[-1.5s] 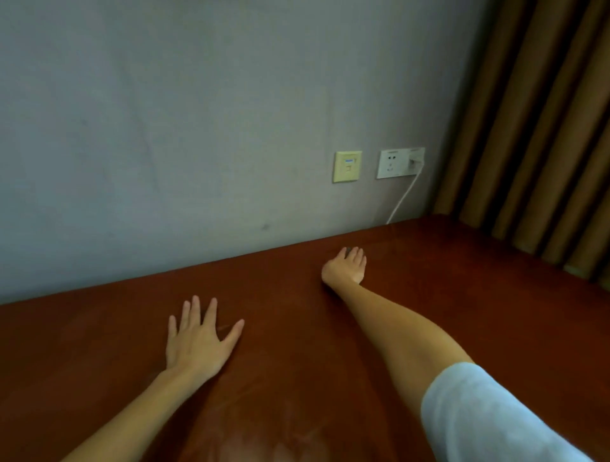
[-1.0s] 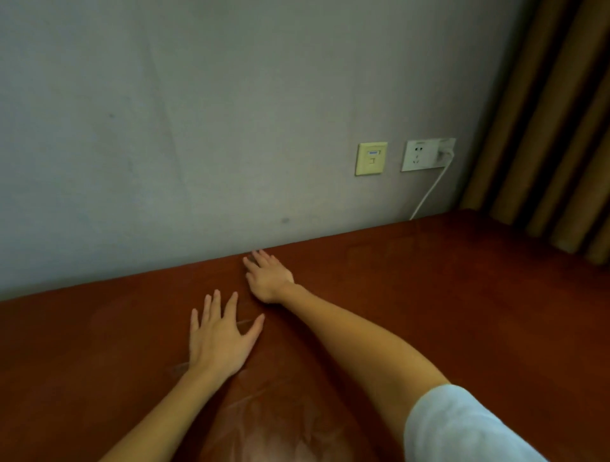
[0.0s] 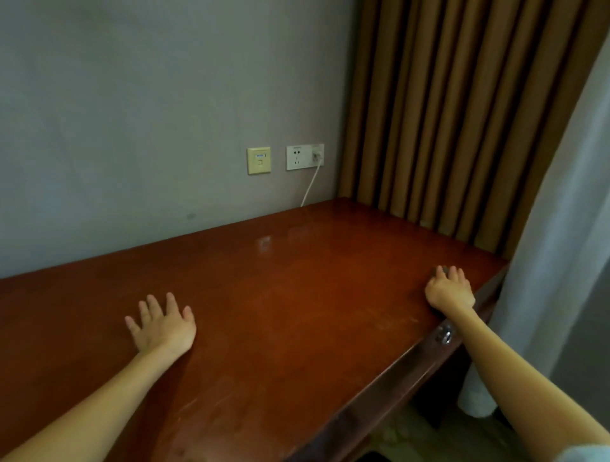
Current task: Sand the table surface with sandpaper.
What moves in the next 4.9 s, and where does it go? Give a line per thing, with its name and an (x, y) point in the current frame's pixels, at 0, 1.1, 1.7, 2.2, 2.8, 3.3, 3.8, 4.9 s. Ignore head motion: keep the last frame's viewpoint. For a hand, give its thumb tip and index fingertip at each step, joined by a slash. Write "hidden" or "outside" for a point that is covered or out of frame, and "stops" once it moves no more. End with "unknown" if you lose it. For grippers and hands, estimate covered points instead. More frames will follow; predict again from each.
gray-brown sandpaper sheet: (445, 272) (199, 241) (263, 257) (325, 272) (405, 302) (172, 372) (311, 325) outside
left hand: (184, 306)/(165, 292) (105, 302)/(80, 287) (104, 303)/(81, 288) (114, 334)/(94, 317) (111, 367)/(95, 344) (105, 382)/(90, 356) (101, 391)/(90, 362) (69, 438)/(68, 397)
right hand: (435, 276)/(442, 266) (187, 249)/(202, 235) (121, 267)/(125, 254) (316, 278)/(321, 264) (394, 306)/(400, 289) (153, 398)/(165, 355) (305, 340)/(299, 315) outside

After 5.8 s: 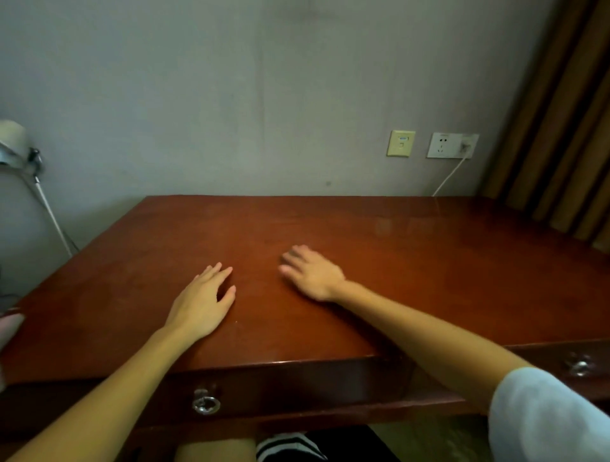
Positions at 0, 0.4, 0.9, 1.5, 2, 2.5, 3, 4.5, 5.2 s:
gray-brown sandpaper sheet: (289, 256) (201, 359) (377, 234) (169, 360) (267, 351) (302, 263) hidden hidden (308, 224)
left hand: (232, 282)/(229, 260) (185, 290)/(181, 269) (172, 296)/(160, 276) (153, 304)/(143, 283) (153, 304)/(149, 285) (153, 304)/(149, 286) (153, 304)/(149, 285) (108, 269)/(103, 252) (140, 261)/(126, 243)
right hand: (281, 267)/(286, 252) (222, 367)/(186, 343) (382, 235)/(378, 222) (187, 370)/(163, 334) (281, 364)/(269, 316) (319, 265)/(310, 245) (370, 275)/(375, 254) (135, 316)/(132, 286) (316, 226)/(302, 213)

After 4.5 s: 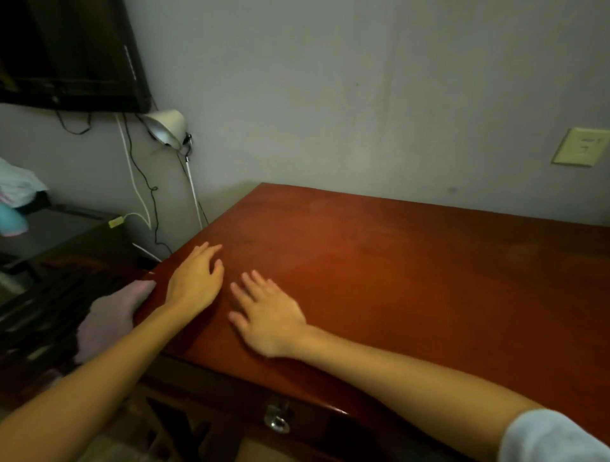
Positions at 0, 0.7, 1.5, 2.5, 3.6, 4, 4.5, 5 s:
gray-brown sandpaper sheet: hidden (420, 241) (174, 303) hidden (358, 247) (315, 206) (225, 220) (398, 202)
light purple cloth: (111, 318) (111, 318) (111, 318) (141, 295) (165, 259) (167, 260) (170, 258) (186, 245)
left hand: (219, 257)/(218, 239) (245, 250)/(238, 230) (159, 277)/(147, 260) (164, 280)/(138, 262) (172, 257)/(166, 248) (176, 259)/(173, 245) (178, 259)/(178, 251) (194, 246)/(190, 232)
right hand: (232, 308)/(235, 276) (430, 246)/(414, 227) (165, 311)/(171, 278) (203, 239)/(214, 221) (358, 235)/(366, 222) (304, 207)/(331, 198) (219, 202)/(213, 202) (395, 204)/(410, 204)

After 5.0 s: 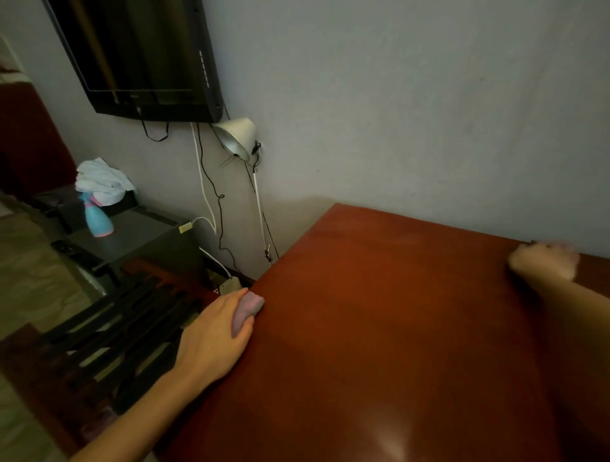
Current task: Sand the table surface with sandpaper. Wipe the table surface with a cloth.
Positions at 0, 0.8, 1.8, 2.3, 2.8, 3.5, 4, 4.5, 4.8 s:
gray-brown sandpaper sheet: (532, 246) (319, 216) (155, 382) outside (163, 438) (186, 418) (88, 391) (68, 400) (80, 405)
light purple cloth: (246, 310) (243, 310) (87, 391) (54, 449) (99, 388) (228, 396) outside outside (129, 419)
left hand: (255, 307)/(251, 282) (251, 310)/(247, 281) (108, 383)/(109, 355) (80, 429)/(84, 393) (134, 376)/(112, 328) (180, 413)/(187, 373) (66, 401)/(77, 367) (45, 411)/(60, 374) (59, 416)/(70, 380)
right hand: (528, 250)/(551, 251) (323, 221)/(321, 214) (157, 396)/(163, 351) (178, 459)/(148, 448) (171, 339)/(167, 338) (250, 354)/(223, 331) (117, 440)/(98, 415) (154, 458)/(134, 401) (146, 390)/(131, 362)

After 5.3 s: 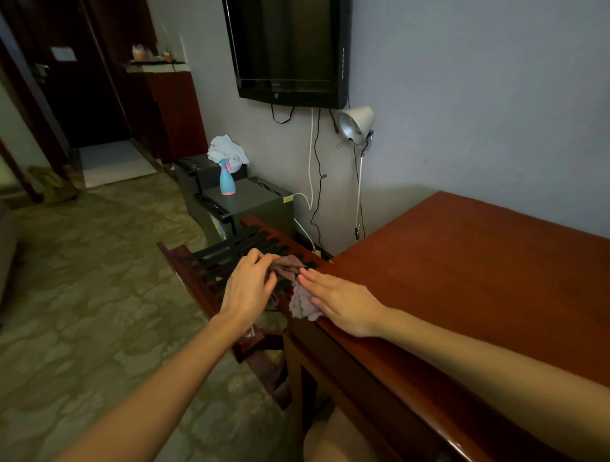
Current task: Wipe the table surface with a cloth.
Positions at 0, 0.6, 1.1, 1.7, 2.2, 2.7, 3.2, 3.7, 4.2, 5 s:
gray-brown sandpaper sheet: (286, 266) (313, 281) (322, 274) (332, 283) (327, 287) hidden hidden hidden (370, 228) hidden
light purple cloth: (304, 301) (341, 287) (342, 259) (331, 262) (362, 268) (376, 235) (382, 249) (394, 227) (373, 226) (382, 219)
left hand: (273, 272)/(278, 256) (312, 285)/(312, 271) (326, 270)/(316, 271) (322, 258)/(318, 267) (338, 238)/(329, 248) (364, 227)/(362, 243) (364, 228)/(361, 248) (377, 231)/(374, 222) (378, 231)/(373, 228) (378, 230)/(377, 219)
right hand: (313, 292)/(300, 266) (349, 285)/(337, 258) (347, 254)/(339, 235) (336, 257)/(324, 242) (369, 260)/(354, 243) (380, 230)/(371, 216) (377, 237)/(369, 222) (399, 219)/(393, 206) (377, 216)/(373, 208) (389, 210)/(387, 201)

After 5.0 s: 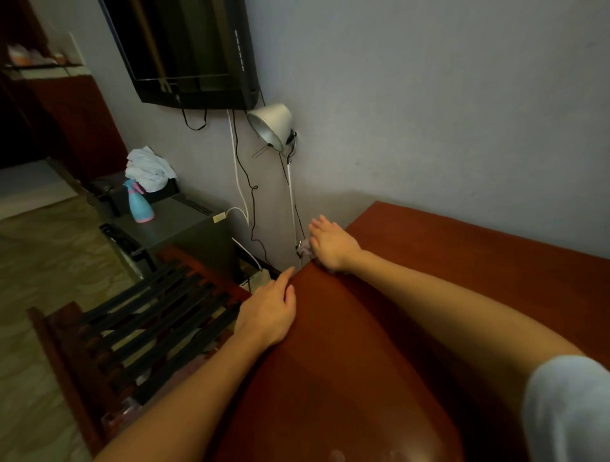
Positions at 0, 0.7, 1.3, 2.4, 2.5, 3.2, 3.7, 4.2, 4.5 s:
light purple cloth: (307, 250) (327, 239) (345, 239) (346, 238) (349, 230) (372, 255) (407, 219) (340, 253) (383, 228)
left hand: (293, 277)/(294, 258) (307, 285)/(305, 257) (307, 285)/(304, 256) (306, 282)/(305, 253) stops
right hand: (313, 238)/(312, 224) (314, 242)/(322, 219) (347, 236)/(346, 218) (341, 240)/(346, 217) (343, 230)/(350, 209) (366, 259)/(371, 228) (401, 222)/(417, 205) (340, 251)/(344, 227) (383, 226)/(394, 209)

